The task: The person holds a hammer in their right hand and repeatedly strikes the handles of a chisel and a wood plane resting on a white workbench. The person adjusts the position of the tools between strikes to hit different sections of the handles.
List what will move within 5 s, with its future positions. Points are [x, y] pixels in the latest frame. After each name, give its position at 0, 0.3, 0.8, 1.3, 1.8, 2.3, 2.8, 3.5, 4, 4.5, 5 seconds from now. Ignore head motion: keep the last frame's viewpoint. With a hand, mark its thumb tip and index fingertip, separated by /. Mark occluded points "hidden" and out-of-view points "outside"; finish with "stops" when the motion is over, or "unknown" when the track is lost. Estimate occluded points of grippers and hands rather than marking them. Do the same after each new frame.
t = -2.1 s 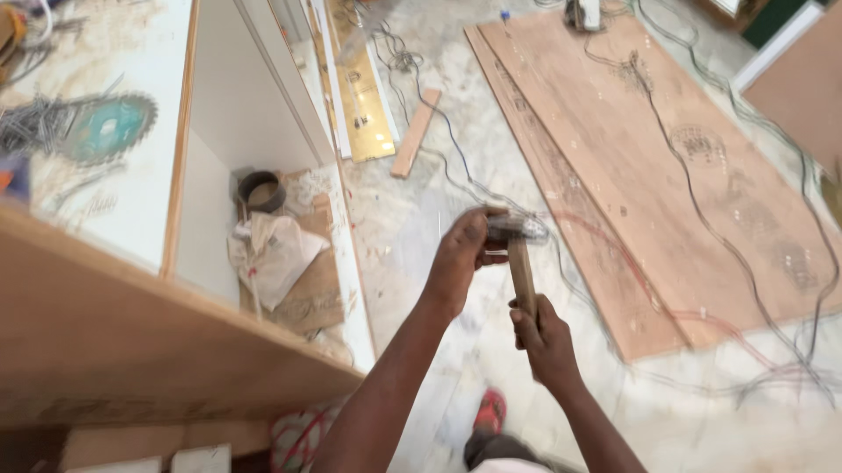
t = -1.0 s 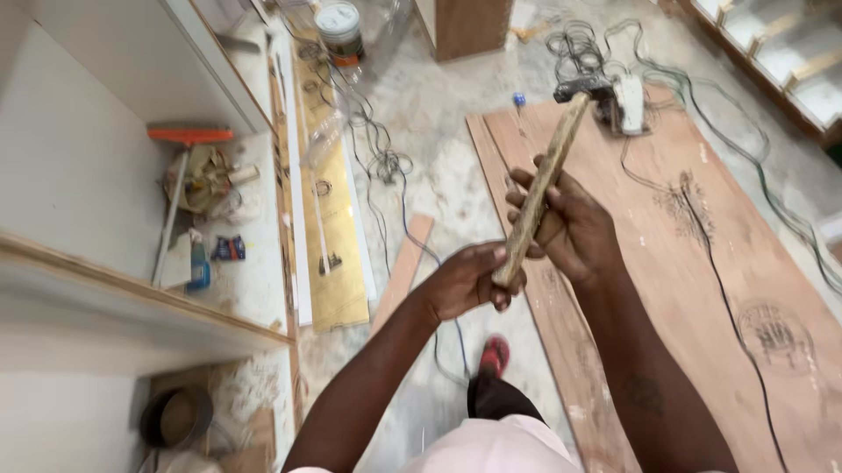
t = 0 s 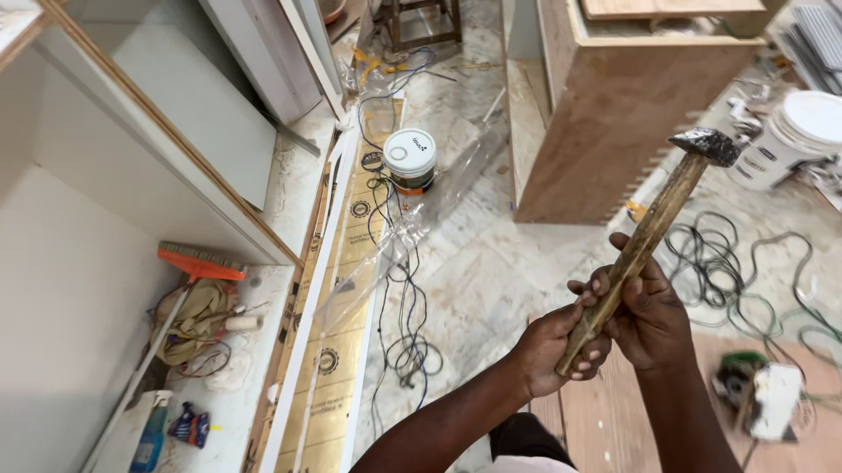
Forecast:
hammer with slim pale handle: [638, 252] [591, 153] outside outside outside outside outside outside outside outside outside
left hand: [572, 294]/[603, 325] [546, 201]/[572, 228] [513, 48]/[523, 49] outside outside outside outside outside outside outside outside
right hand: [633, 280]/[614, 239] [594, 172]/[567, 146] [515, 8]/outside outside outside outside outside outside outside outside outside

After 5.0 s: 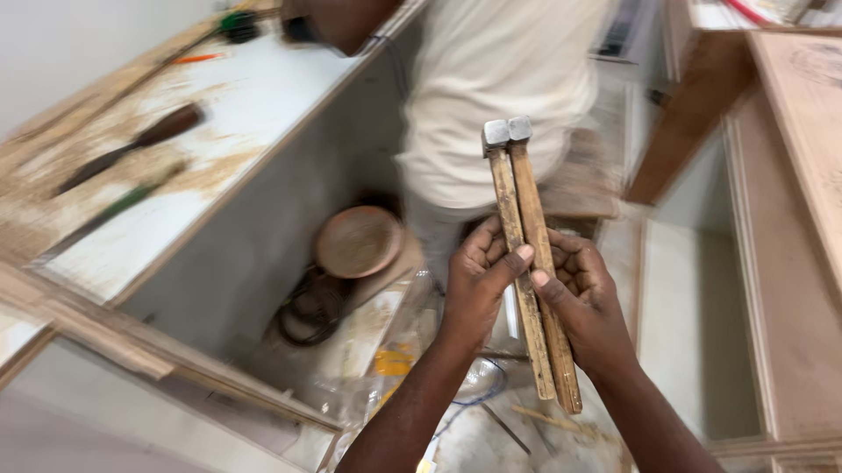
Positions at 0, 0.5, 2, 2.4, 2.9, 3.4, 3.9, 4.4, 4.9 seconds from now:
hammer with slim pale handle: [518, 256] outside outside outside hidden hidden hidden hidden hidden
hammer with thick brown handle: [543, 260] outside outside outside outside [633, 346] [321, 205] [158, 94] [177, 117]
narrow chisel with green band: [118, 208] [118, 208] [118, 208] [118, 208] [118, 208] [118, 208] [118, 208] [118, 208] [70, 274]
left hand: [527, 249]/[524, 213] outside outside outside outside [603, 313]/[592, 298] [353, 223]/[302, 194] [168, 217]/[141, 183] [163, 216]/[123, 206]
right hand: [538, 271]/[542, 238] outside outside outside outside [608, 379]/[604, 345] [369, 258]/[358, 252] [190, 128]/[193, 139] [230, 164]/[225, 176]

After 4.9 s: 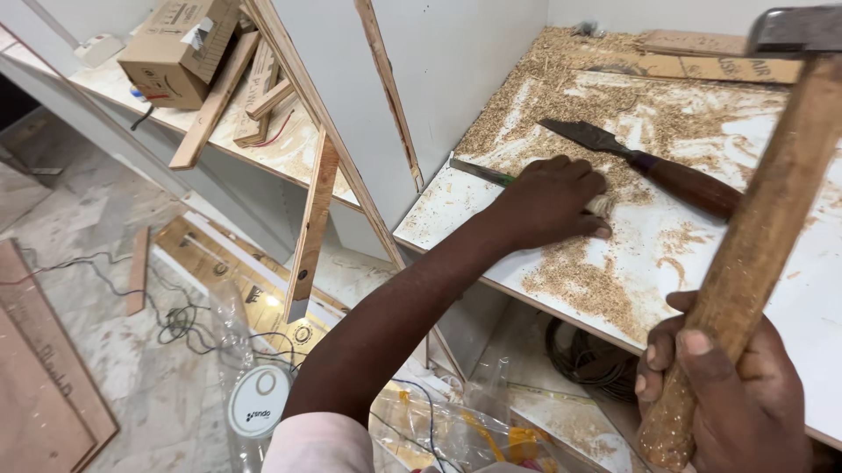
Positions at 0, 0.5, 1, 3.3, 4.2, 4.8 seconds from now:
hammer with thick brown handle: [750, 236] [741, 367] [722, 315] outside [792, 400] [697, 369]
narrow chisel with green band: [507, 180] [544, 208] [531, 212] [684, 283] stops
wide chisel with dark brown handle: [645, 163] [645, 163] [645, 163] [679, 187] [637, 207] [554, 273]
left hand: [603, 233]/[609, 187] [635, 261]/[624, 206] [597, 250]/[591, 202] [736, 222]/[765, 214] [736, 214]/[778, 207] [612, 295]/[638, 278]
right hand: [688, 327]/[677, 312] [700, 379]/[699, 359] [653, 397]/[649, 374] outside [719, 462]/[732, 427] [637, 466]/[636, 436]

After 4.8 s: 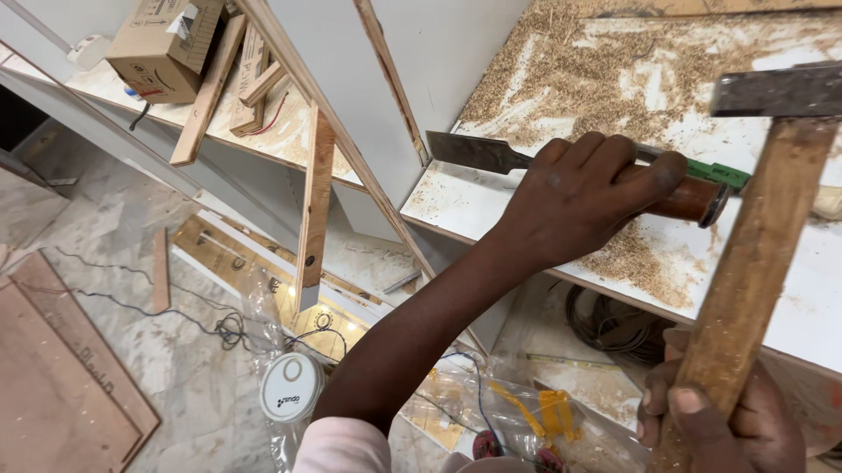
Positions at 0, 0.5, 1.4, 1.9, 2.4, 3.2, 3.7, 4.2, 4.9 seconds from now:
hammer with thick brown handle: [750, 269] [697, 273] [781, 428] [752, 319] [759, 315] [749, 294] outside [776, 403] [811, 322]
wide chisel with dark brown handle: [576, 173] [551, 176] [609, 65] [586, 131] [575, 125] [577, 132] [574, 127] [575, 134] [572, 127]
left hand: [646, 196]/[679, 163] [609, 194]/[642, 163] [640, 101]/[648, 76] [598, 171]/[647, 117] [587, 169]/[616, 124] [594, 170]/[630, 129] [586, 169]/[628, 121] [581, 174]/[606, 146] [576, 168]/[608, 140]
right hand: [682, 382]/[678, 352] [652, 396]/[650, 369] [724, 447]/[713, 428] [682, 414]/[688, 370] [690, 410]/[691, 369] [688, 387]/[691, 362] [810, 428]/[781, 438] [767, 394]/[739, 399] [725, 421]/[727, 375]

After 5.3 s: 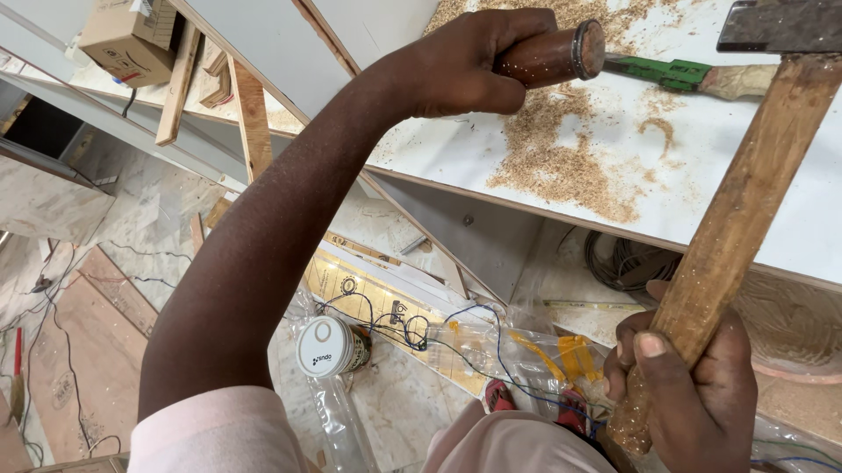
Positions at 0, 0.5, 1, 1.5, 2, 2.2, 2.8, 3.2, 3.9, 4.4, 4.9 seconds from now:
hammer with thick brown handle: [724, 223] [688, 224] [750, 269] [759, 365] [765, 381] [628, 243] [751, 248] [729, 236] [674, 247] [728, 416] [616, 244]
wide chisel with dark brown handle: [503, 66] [495, 96] [496, 88] [492, 85] [484, 89] [474, 98] [505, 76] [489, 91] [479, 104] [480, 94] [481, 92]
left hand: [510, 101]/[550, 63] [529, 137]/[566, 91] [521, 123]/[558, 78] [522, 120]/[567, 62] [513, 123]/[540, 88] [520, 132]/[540, 95] [511, 108]/[558, 67] [512, 123]/[542, 88] [513, 137]/[541, 103] [515, 129]/[532, 100] [512, 131]/[532, 104]
right hand: [651, 338]/[660, 296] [627, 327]/[632, 293] [631, 333]/[634, 301] [650, 332]/[657, 294] [734, 334]/[746, 309] [591, 325]/[594, 304] [672, 335]/[678, 301] [651, 333]/[656, 298] [612, 346]/[618, 306] [622, 338]/[638, 308] [558, 315]/[571, 293]

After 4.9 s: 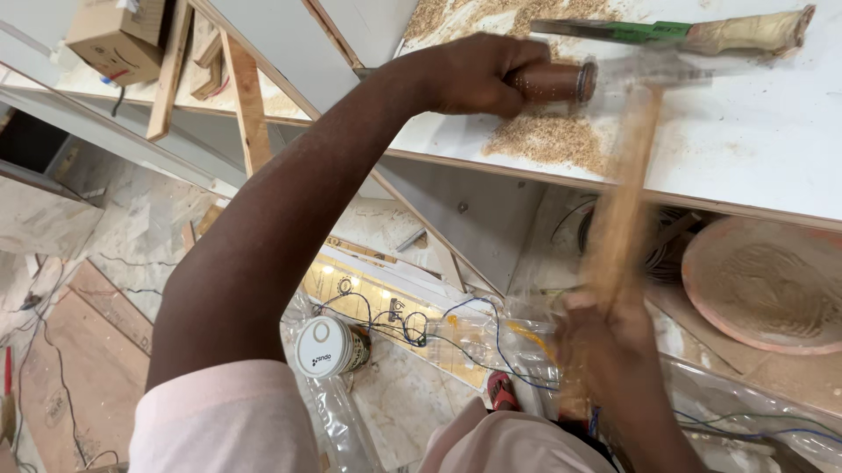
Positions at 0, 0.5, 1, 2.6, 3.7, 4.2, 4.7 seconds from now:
hammer with thick brown handle: [616, 223] [644, 219] [761, 293] [603, 237] [747, 268] [716, 233] [708, 278]
wide chisel with dark brown handle: [479, 79] [477, 78] [496, 41] [477, 85] hidden [508, 59] [492, 88]
left hand: [511, 116]/[529, 90] [505, 109]/[532, 77] [497, 87]/[509, 43] [500, 113]/[524, 87] unknown
right hand: [563, 295]/[573, 275] [613, 295]/[613, 271] [718, 306]/[728, 277] [620, 303]/[624, 278] [698, 311]/[703, 284] [652, 307]/[659, 275] [670, 306]/[682, 270]

